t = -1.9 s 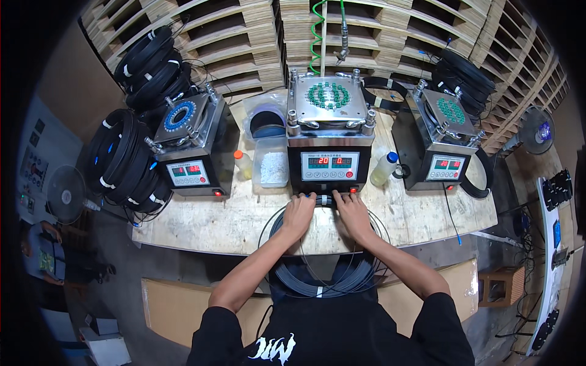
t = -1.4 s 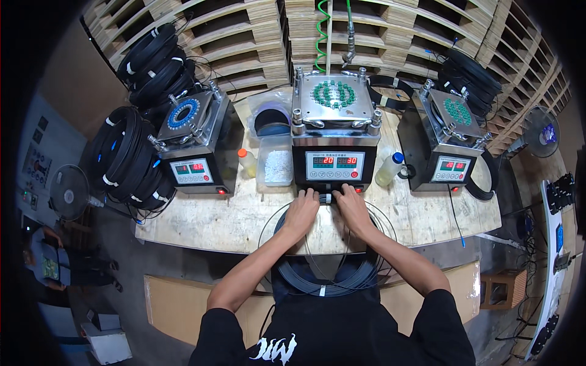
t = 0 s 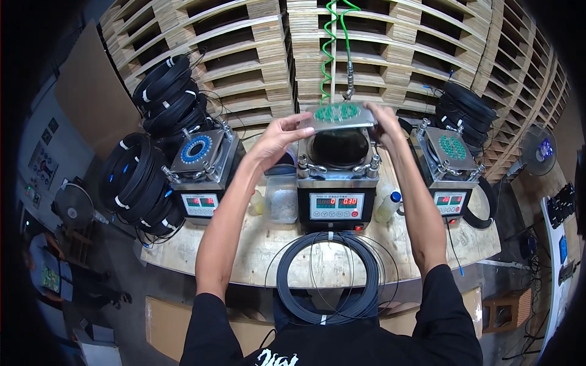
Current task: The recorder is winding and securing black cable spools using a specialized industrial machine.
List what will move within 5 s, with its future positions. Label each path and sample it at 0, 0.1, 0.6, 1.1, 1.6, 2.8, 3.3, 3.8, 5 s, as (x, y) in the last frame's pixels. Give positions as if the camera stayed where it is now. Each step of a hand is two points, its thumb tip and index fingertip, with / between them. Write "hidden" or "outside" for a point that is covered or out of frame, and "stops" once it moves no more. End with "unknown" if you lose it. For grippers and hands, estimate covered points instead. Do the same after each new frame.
square metal plate with green sockets: (337, 114) (331, 104) (311, 117) (302, 113) stops
metal spray gun on green hose: (350, 88) (350, 88) (350, 88) (350, 88) (343, 88) (369, 136) (405, 145) (379, 147) (376, 110)
left hand: (311, 132)/(311, 118) (308, 129)/(309, 112) (298, 136)/(294, 138) (296, 136)/(287, 151) (293, 138)/(291, 144) (299, 137)/(293, 145) (297, 136)/(293, 143) (297, 136)/(289, 135) (297, 136)/(291, 136)
right hand: (363, 104)/(362, 111) (363, 87)/(361, 93) (322, 82)/(320, 94) (304, 78)/(314, 89) (338, 95)/(344, 81) (353, 141)/(348, 130) (385, 147)/(379, 135) (363, 150)/(357, 142) (367, 113)/(362, 106)

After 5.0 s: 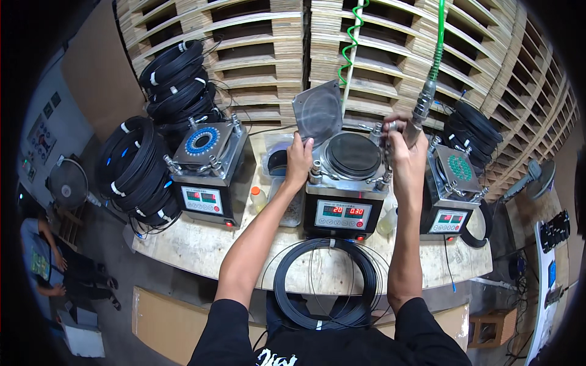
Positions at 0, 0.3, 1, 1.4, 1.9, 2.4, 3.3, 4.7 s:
metal spray gun on green hose: (412, 131) (437, 155) (437, 175) (441, 186) (408, 163) (404, 158) (402, 149) (437, 155)
round black polishing pad: (353, 153) (353, 153) (359, 155) (359, 153) (344, 122) (345, 122) (342, 122) (354, 130)
left hand: (312, 138)/(305, 138) (310, 138)/(302, 136) (359, 171)/(361, 155) (361, 174)/(370, 169) (332, 145)/(346, 112) (329, 144)/(344, 110) (330, 144)/(342, 110) (336, 145)/(359, 116)
right hand: (394, 128)/(389, 120) (417, 152)/(413, 141) (417, 171)/(413, 161) (421, 183)/(417, 173) (386, 163)/(381, 152) (382, 158)/(379, 150) (384, 146)/(380, 142) (418, 149)/(415, 144)

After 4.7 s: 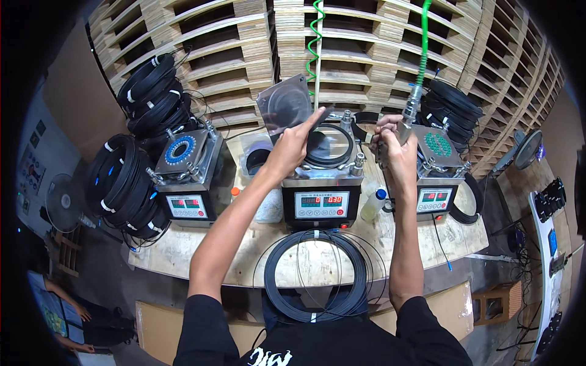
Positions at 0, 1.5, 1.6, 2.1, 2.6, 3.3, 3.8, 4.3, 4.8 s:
metal spray gun on green hose: (403, 131) (335, 80) (330, 84) (333, 87) stops
round black polishing pad: (320, 120) (325, 143) stops
small bottle with blue cap: (374, 205) (374, 205) (374, 205) (374, 205) (382, 160) (315, 131) (337, 145) (344, 124) (337, 130)
left hand: (303, 137)/(321, 106) (277, 140)/(274, 138) (280, 140)/(278, 145) (278, 131)/(277, 137) (278, 135)/(276, 144) (282, 135)/(282, 140) stops
right hand: (383, 128)/(380, 124) (314, 81)/(322, 80) (320, 84)/(327, 81) (390, 185)/(399, 174) (370, 174)/(383, 150) (337, 139)/(326, 121) (358, 150)/(343, 134) (359, 132)/(351, 116) (342, 142)/(342, 118)

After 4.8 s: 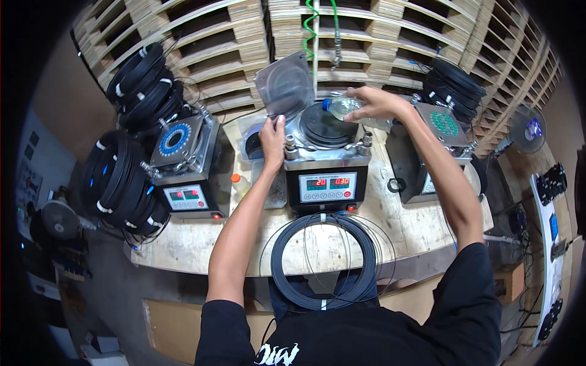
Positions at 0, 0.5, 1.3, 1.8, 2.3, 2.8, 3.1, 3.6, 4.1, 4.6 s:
black cable coil with white tape: (323, 262) (323, 262) (323, 262) (323, 262) (323, 262) (323, 262) (323, 262) (323, 263) (317, 269) (180, 223)
square metal plate with green sockets: (285, 86) (282, 86) (286, 89) (322, 95) (321, 113) (319, 119) stops
small bottle with blue cap: (342, 108) (382, 184) (382, 189) stops
left hand: (282, 116)/(280, 119) (276, 115)/(276, 118) (283, 119)/(281, 128) (299, 113)/(287, 94) (293, 121)/(285, 110) (293, 125)/(286, 118) (270, 156)/(267, 149) (307, 231)/(294, 220) (287, 235)/(279, 222) (155, 184)/(145, 162)
right hand: (347, 120)/(345, 96) (372, 187)/(383, 168) (266, 52)/(280, 63) (348, 82)/(351, 70) (348, 109)/(348, 100) (347, 116)/(348, 110) (374, 144)/(373, 140) (336, 228)/(348, 214) (336, 228)/(338, 213) (207, 159)/(195, 133)

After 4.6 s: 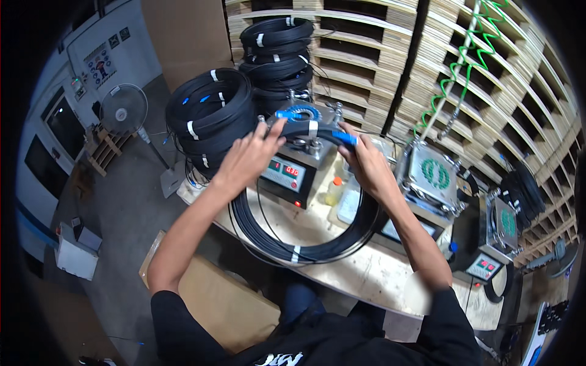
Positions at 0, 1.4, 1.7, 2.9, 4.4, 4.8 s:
black cable coil with white tape: (305, 192) (260, 143) (259, 137) (281, 140) (286, 148) (287, 150)
left hand: (280, 142)/(282, 118) (263, 87)/(273, 82) (274, 63)/(282, 66) (302, 96)/(304, 95) (309, 103)/(310, 100) (309, 106)/(311, 104)
right hand: (343, 152)/(344, 124) (348, 110)/(349, 102) (349, 83)/(349, 85) (320, 112)/(325, 108) stops

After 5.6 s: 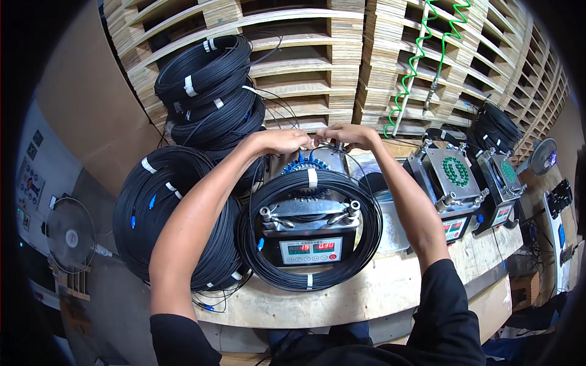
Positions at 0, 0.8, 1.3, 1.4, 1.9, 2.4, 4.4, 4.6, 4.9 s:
left hand: (309, 140)/(309, 146) (311, 141)/(311, 148) (316, 131)/(316, 137) (309, 115)/(309, 121) (293, 131)/(288, 139) (266, 130)/(269, 135) (255, 228)/(258, 220) (259, 231)/(253, 224) (258, 228)/(254, 225)
right hand: (318, 132)/(320, 140) (344, 130)/(343, 131) (345, 131)/(345, 120) (350, 129)/(353, 118) (334, 152)/(350, 124) (336, 149)/(351, 128) (345, 231)/(339, 209) (346, 232)/(340, 209) (345, 234)/(343, 215)

